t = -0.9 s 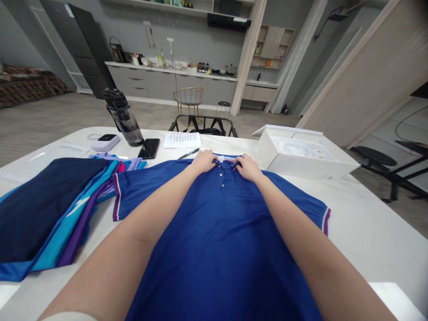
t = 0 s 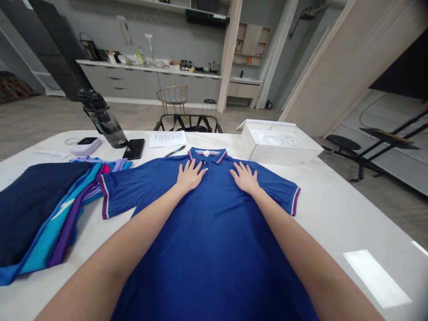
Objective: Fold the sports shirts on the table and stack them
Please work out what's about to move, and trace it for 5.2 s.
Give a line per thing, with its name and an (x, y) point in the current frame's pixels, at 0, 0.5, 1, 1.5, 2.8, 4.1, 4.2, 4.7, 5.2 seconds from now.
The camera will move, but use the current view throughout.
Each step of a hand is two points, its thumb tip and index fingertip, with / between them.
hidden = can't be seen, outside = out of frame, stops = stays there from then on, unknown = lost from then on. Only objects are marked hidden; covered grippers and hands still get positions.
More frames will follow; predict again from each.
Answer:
royal blue polo shirt: (213, 223) (213, 239) (215, 244) (217, 232) (217, 236) (202, 224) (202, 224) (200, 223) (198, 223)
left hand: (205, 170)/(201, 162) (207, 207)/(206, 191) (213, 224)/(207, 202) (236, 177)/(238, 172) (223, 151)/(227, 156) (200, 169)/(200, 172) (200, 164)/(202, 166) (192, 171)/(193, 171) (207, 185)/(210, 176)
right hand: (231, 171)/(234, 164) (234, 201)/(237, 185) (245, 223)/(253, 205) (271, 184)/(271, 180) (223, 148)/(221, 153) (240, 163)/(234, 165) (241, 160)/(236, 163) (237, 155)/(234, 155) (227, 163)/(226, 159)

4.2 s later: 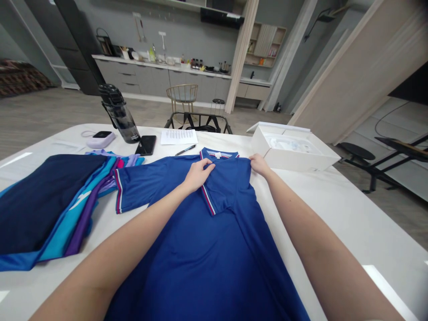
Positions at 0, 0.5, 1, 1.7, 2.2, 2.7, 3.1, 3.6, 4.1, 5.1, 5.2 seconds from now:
royal blue polo shirt: (211, 226) (208, 224) (208, 224) (210, 249) (201, 259) (201, 289) outside outside outside outside outside
left hand: (213, 164)/(214, 167) (203, 170)/(204, 171) (220, 187)/(223, 178) (221, 210)/(225, 201) (257, 301)/(266, 287) outside outside outside outside outside outside
right hand: (253, 163)/(247, 166) (248, 158)/(245, 157) (240, 166)/(238, 162) (249, 231)/(244, 219) outside/(271, 302) outside outside outside outside outside outside

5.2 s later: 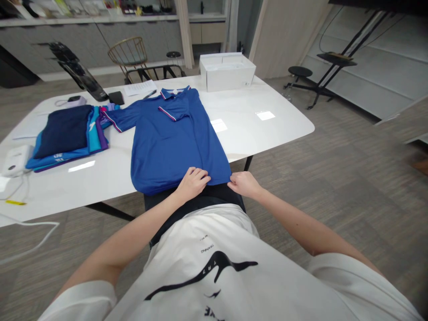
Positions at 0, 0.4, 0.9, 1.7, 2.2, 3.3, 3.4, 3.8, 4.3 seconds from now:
royal blue polo shirt: (175, 136) (171, 131) (173, 134) (173, 136) (167, 130) (182, 126) (183, 129) (183, 135) (188, 137)
left hand: (205, 181)/(210, 180) (198, 164)/(204, 164) (160, 119)/(163, 119) (114, 108)/(116, 109) (114, 94)/(115, 97) (171, 93)/(173, 95) (185, 98)/(184, 100) (175, 111)/(173, 107) (158, 100)/(157, 96)
right hand: (230, 181)/(234, 186) (210, 166)/(217, 168) (173, 119)/(175, 120) (136, 102)/(132, 99) (136, 95)/(136, 96) (164, 85)/(162, 86) (171, 88)/(170, 89) (177, 98)/(181, 95) (191, 96)/(191, 96)

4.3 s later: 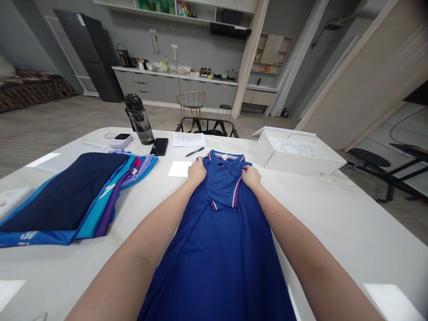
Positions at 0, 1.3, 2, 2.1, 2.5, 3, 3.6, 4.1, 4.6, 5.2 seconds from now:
royal blue polo shirt: (222, 227) (215, 255) (206, 268) (207, 267) (207, 296) (224, 290) (222, 267) (223, 237) (224, 216) (223, 221)
left hand: (202, 166)/(203, 159) (173, 250)/(171, 245) (147, 286)/(147, 271) (146, 311)/(142, 298) outside outside outside (217, 219)/(218, 213) (228, 185)/(228, 184) (220, 194)/(222, 190)
right hand: (244, 170)/(243, 168) (187, 232)/(179, 228) (171, 248)/(169, 238) (167, 259)/(165, 250) (183, 268)/(178, 260) (213, 281)/(202, 277) (203, 243)/(203, 235) (235, 181)/(234, 181) (229, 164)/(231, 163) (229, 174)/(231, 167)

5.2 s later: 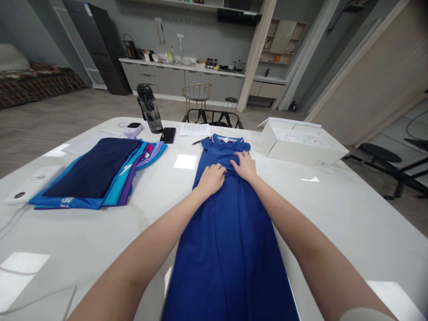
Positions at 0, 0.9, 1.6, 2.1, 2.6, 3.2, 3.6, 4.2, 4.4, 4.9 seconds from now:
royal blue polo shirt: (226, 202) (226, 211) (230, 220) (231, 233) (232, 229) (230, 194) (231, 189) (230, 165) (227, 166) (227, 165)
left hand: (224, 176)/(226, 174) (219, 202)/(223, 197) (222, 271)/(226, 239) (174, 307)/(194, 316) outside (214, 186)/(208, 186) (208, 165)/(208, 165) (211, 127)/(214, 130) (215, 131)/(213, 133) (225, 140)/(227, 136)
right hand: (233, 160)/(235, 155) (224, 190)/(219, 183) (230, 253)/(224, 228) (288, 314)/(269, 305) outside (253, 194)/(259, 198) (266, 176)/(265, 178) (258, 136)/(258, 137) (248, 134)/(248, 137) (236, 140)/(236, 135)

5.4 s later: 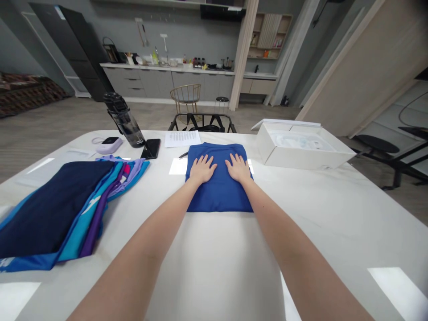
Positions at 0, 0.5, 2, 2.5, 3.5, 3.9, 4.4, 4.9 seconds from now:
royal blue polo shirt: (219, 178) (219, 180) (209, 246) (212, 238) (208, 257) (209, 258) (212, 244) (245, 237)
left hand: (216, 164)/(213, 157) (211, 202)/(211, 186) (205, 245)/(204, 223) (203, 223)/(203, 204) outside/(208, 280) outside/(187, 268) (196, 290)/(196, 253) (249, 287)/(238, 246)
right hand: (226, 160)/(231, 154) (234, 196)/(235, 183) (214, 244)/(211, 226) (224, 217)/(225, 199) (226, 312)/(229, 269) (257, 283)/(270, 257) (245, 233)/(249, 231) (285, 229)/(286, 227)

